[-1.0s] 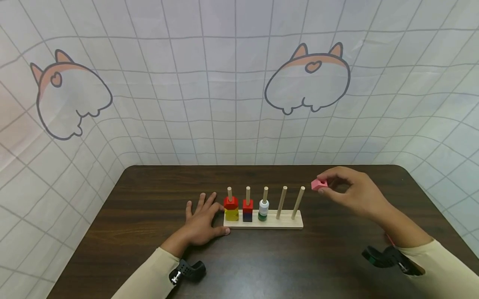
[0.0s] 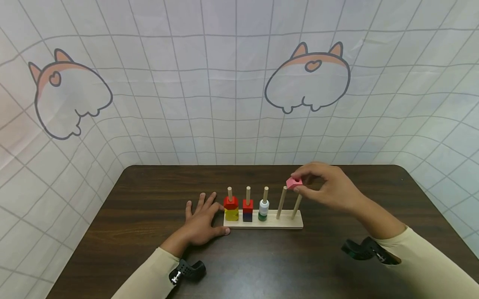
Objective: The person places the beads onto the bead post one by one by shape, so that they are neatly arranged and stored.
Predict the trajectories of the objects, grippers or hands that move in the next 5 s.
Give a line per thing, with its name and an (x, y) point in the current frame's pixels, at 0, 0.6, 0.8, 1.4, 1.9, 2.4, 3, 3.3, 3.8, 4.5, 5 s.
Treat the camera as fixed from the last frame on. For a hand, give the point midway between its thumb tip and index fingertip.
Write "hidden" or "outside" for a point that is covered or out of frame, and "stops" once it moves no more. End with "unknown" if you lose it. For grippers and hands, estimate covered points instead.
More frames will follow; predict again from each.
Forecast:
pink trapezoid bead: (294, 183) (284, 186) (284, 190) (282, 196) (280, 202) (279, 209) (277, 215) stops
right hand: (293, 183) (283, 186) (282, 189) (280, 194) (281, 200) (279, 209) (278, 214) (278, 215) (281, 213) (320, 212) (347, 219)

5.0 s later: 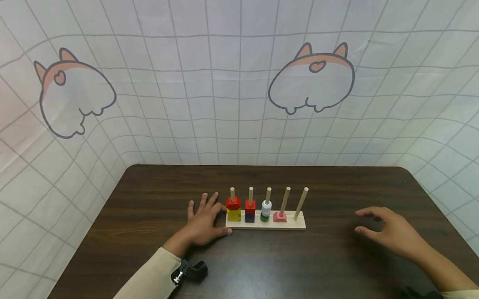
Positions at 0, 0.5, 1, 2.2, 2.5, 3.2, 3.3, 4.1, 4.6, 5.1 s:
pink trapezoid bead: (399, 239) (399, 239) (399, 239) (375, 225) (359, 218) (333, 195) (330, 192) (314, 181) (304, 181) (293, 184)
right hand: (350, 220) (372, 230) (385, 228) (368, 222) (352, 216) (329, 196) (328, 194) (312, 182) (302, 182) (292, 184)

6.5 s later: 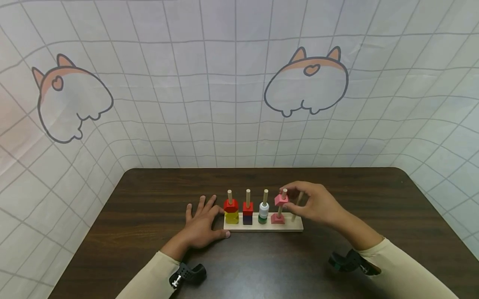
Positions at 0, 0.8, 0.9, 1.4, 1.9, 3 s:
pink trapezoid bead: (281, 200) (279, 208) (279, 209) (278, 214) (278, 214) (278, 218)
right hand: (281, 197) (280, 207) (280, 208) (280, 212) (280, 213) (283, 216)

